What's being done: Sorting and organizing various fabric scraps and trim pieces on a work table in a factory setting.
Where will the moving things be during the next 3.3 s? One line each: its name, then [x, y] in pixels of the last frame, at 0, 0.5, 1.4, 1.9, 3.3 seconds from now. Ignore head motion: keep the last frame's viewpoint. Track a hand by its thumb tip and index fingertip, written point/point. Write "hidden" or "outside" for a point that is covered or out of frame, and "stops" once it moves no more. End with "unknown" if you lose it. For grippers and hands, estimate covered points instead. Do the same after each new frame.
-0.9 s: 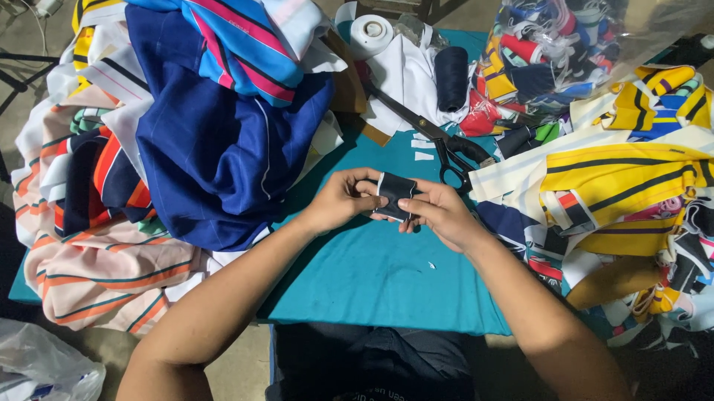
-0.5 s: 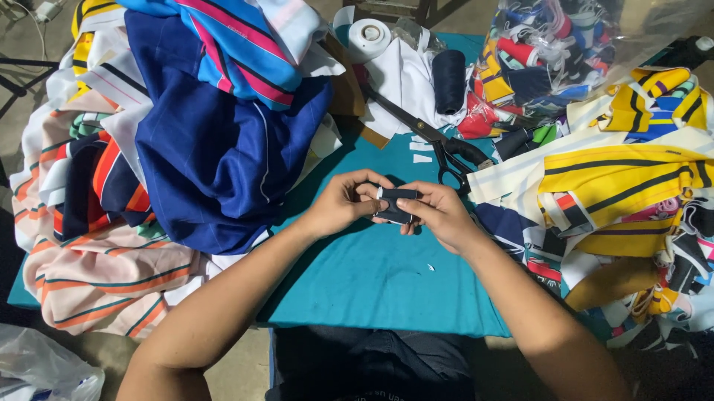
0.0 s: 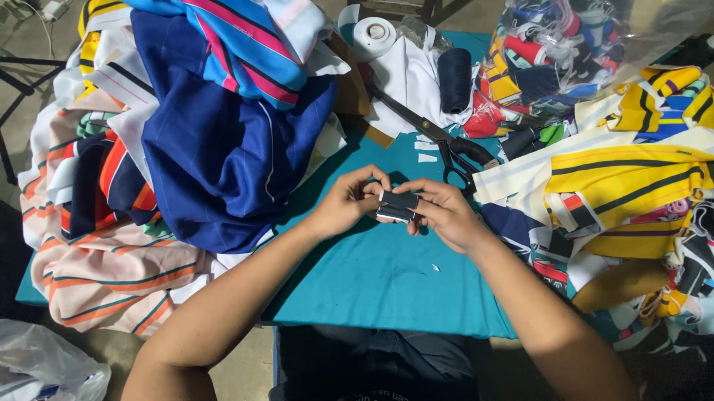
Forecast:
small black fabric piece with white edges: [397, 206] [395, 210] [398, 201] [415, 198] [420, 177]
left hand: [388, 200]/[394, 188] [387, 199]/[393, 193] [389, 208]/[397, 204] [380, 198]/[387, 191] [413, 181]/[419, 175]
right hand: [407, 203]/[396, 192] [411, 205]/[394, 201] [405, 207]/[399, 200] [424, 191]/[419, 188] [421, 185]/[419, 182]

